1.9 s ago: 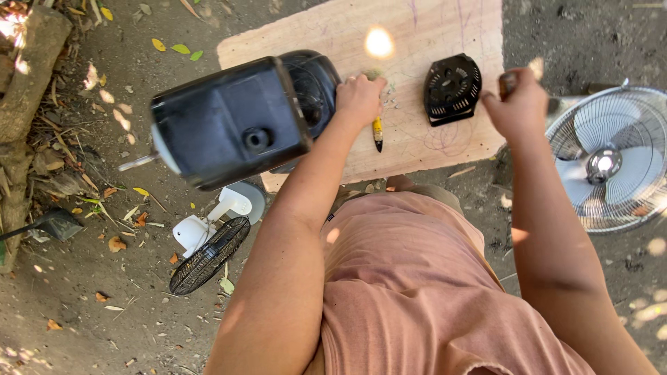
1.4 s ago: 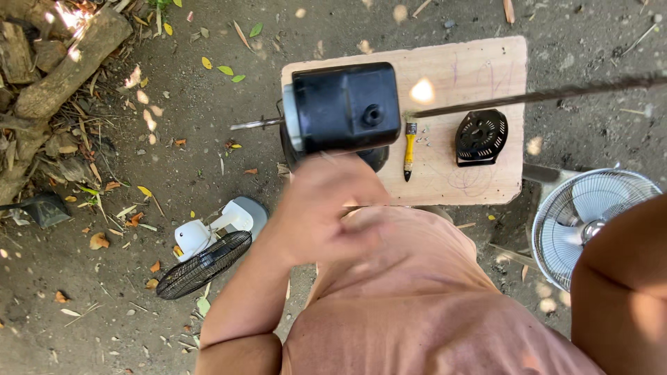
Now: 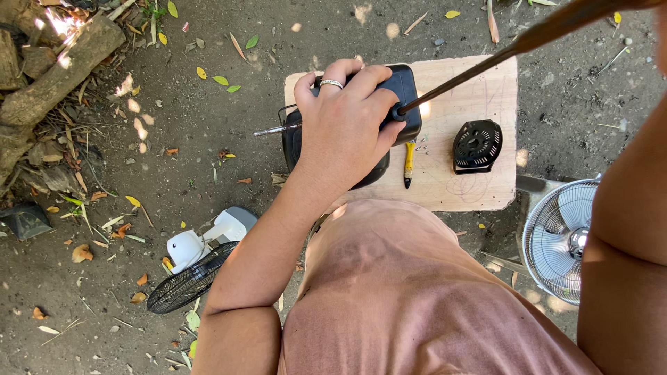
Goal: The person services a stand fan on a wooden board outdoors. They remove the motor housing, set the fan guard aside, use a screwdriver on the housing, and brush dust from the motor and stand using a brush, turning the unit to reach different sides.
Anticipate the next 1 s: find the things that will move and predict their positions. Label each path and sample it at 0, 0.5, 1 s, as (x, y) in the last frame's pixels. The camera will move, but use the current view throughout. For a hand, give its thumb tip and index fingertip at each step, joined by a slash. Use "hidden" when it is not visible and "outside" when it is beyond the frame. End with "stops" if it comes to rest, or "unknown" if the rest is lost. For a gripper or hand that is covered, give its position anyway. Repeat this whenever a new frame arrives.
long brown-handled screwdriver: (516, 49) (481, 55) (495, 50)
right hand: (498, 82)/(510, 64) (555, 82)/(554, 70) (588, 92)/(567, 77)

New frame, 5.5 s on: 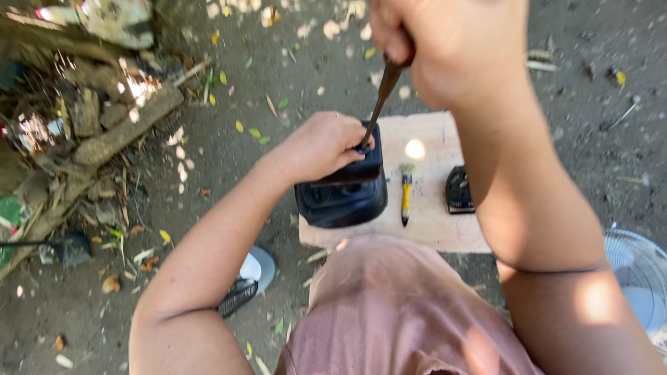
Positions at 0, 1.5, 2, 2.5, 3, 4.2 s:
black stand fan body with motor: (342, 177) (335, 182) (331, 179) (336, 178) (340, 161) (333, 138)
long brown-handled screwdriver: (386, 89) (404, 36) outside (507, 96) (464, 116) (433, 115)
left hand: (361, 159)/(363, 145) (364, 150)/(352, 134) (359, 155)/(356, 138) (358, 172)/(359, 141) (356, 169)/(347, 142) (355, 180)/(338, 162)
right hand: outside outside outside (616, 60)/(589, 71) (542, 112)/(524, 114) (483, 140)/(502, 147)

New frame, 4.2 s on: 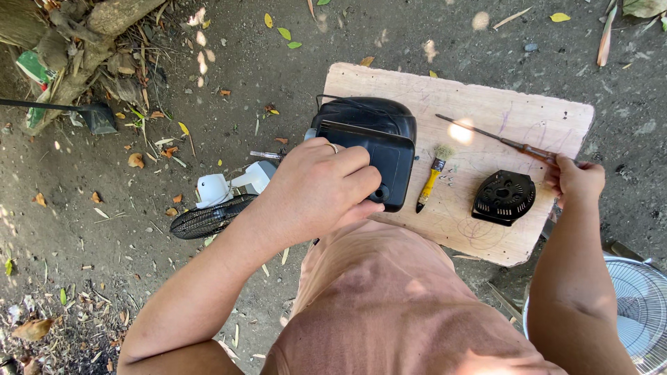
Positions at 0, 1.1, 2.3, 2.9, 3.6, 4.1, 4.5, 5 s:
black stand fan body with motor: (363, 154) (358, 154) (345, 158) (339, 158) (342, 158) (335, 160) (353, 151) (357, 147)
long brown-handled screwdriver: (511, 143) (455, 184) stops
left hand: (376, 217)/(360, 192) (374, 225)/(373, 202) (372, 211)/(313, 145) (367, 209)/(318, 146) (363, 213)/(372, 155) (371, 214)/(357, 133) (339, 202)/(321, 122) (340, 190)/(320, 118)
right hand: (559, 143)/(578, 157) (581, 135)/(630, 118) (387, 181)/(396, 101) (387, 203)/(401, 130) (387, 182)/(400, 171) (381, 215)/(401, 127) (409, 200)/(436, 122) (412, 191)/(440, 110)

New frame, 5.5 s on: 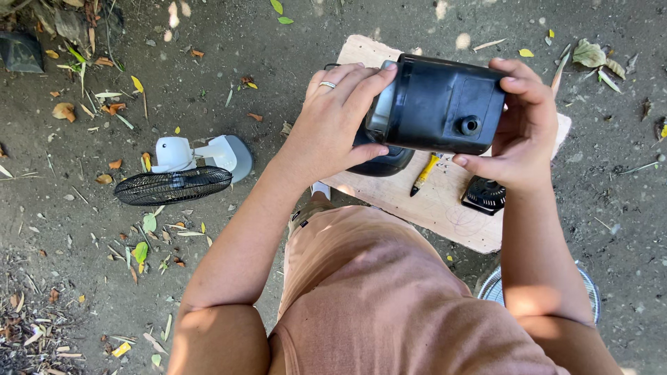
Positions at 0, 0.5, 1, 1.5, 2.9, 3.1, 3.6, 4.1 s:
black stand fan body with motor: (415, 110) (409, 116) (393, 131) (379, 129) (354, 131) (351, 127) (266, 51) (250, 64)
yellow-handled paintbrush: (426, 171) (426, 171) (426, 171) (426, 171) (423, 174) (428, 174) (401, 180) (363, 142)
left hand: (383, 155)/(392, 65) (369, 141)/(398, 56) (368, 144)/(423, 68) (362, 90)/(386, 45) (375, 121)/(378, 72) (371, 109)/(367, 62) (249, 23)/outside (247, 58)/outside
right hand: (456, 162)/(505, 89) (448, 168)/(485, 103) (361, 131)/(396, 118) (361, 128)/(390, 107) (407, 188)/(428, 185) (407, 189)/(428, 185) (387, 194)/(391, 191) (358, 160)/(365, 159)

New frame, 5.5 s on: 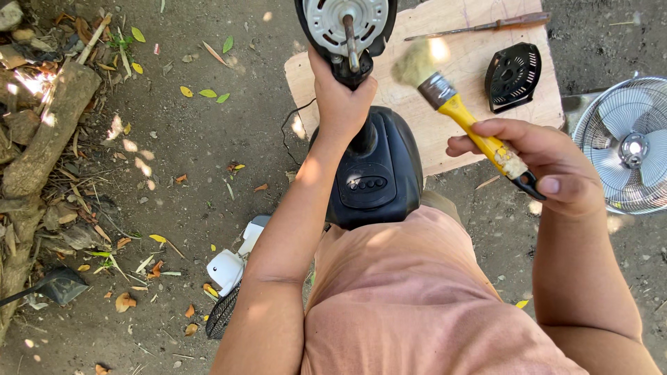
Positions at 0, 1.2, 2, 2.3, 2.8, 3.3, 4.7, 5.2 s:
black stand fan body with motor: (359, 109) (361, 110) (359, 113) (358, 111) (361, 110) (351, 102) (351, 146) (373, 116)
yellow-handled paintbrush: (469, 123) (414, 35) (452, 53) (441, 55) (405, 53) (452, 52) (457, 122) (563, 151)
left hand: (367, 75)/(317, 31) (373, 52)/outside (374, 45)/(329, 2) (371, 44)/(324, 3) (375, 38)/outside (368, 27)/outside (388, 89)/(358, 13) (399, 110)/(367, 21)
right hand: (546, 180)/(476, 126) (407, 39)/(413, 37) (438, 55)/(443, 48) (422, 60)/(429, 53) (403, 56)/(407, 51) (451, 65)/(458, 56) (457, 126)/(463, 122) (556, 152)/(565, 149)

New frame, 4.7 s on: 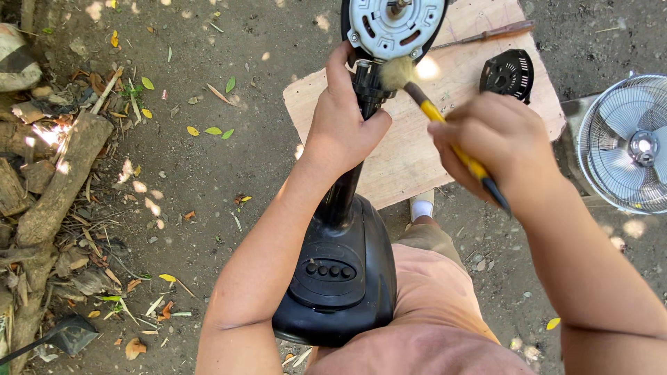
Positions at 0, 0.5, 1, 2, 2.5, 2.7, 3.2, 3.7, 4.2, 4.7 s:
black stand fan body with motor: (349, 167) (366, 134) (379, 116) (359, 151) (337, 172) (337, 172) (341, 174) (339, 171) (348, 165) (348, 163)
yellow-handled paintbrush: (446, 130) (564, 154) (560, 162) (462, 144) (508, 136) (480, 147) (503, 103) (522, 88) (433, 130) (478, 96)
left hand: (380, 108)/(343, 42) (392, 126)/(351, 46) (407, 132)/(363, 40) (387, 113)/(346, 30) (365, 109)/(327, 38) (365, 109)/(327, 36) (375, 105)/(338, 32) (372, 101)/(335, 31) (385, 95)/(345, 20) (389, 89)/(352, 8)
right hand: (449, 135)/(454, 131) (557, 155)/(566, 151) (538, 156)/(549, 145) (450, 144)/(460, 139) (499, 138)/(511, 132) (473, 155)/(482, 147) (491, 108)/(503, 109) (486, 100)/(495, 99) (437, 120)/(450, 116) (481, 98)/(502, 92)

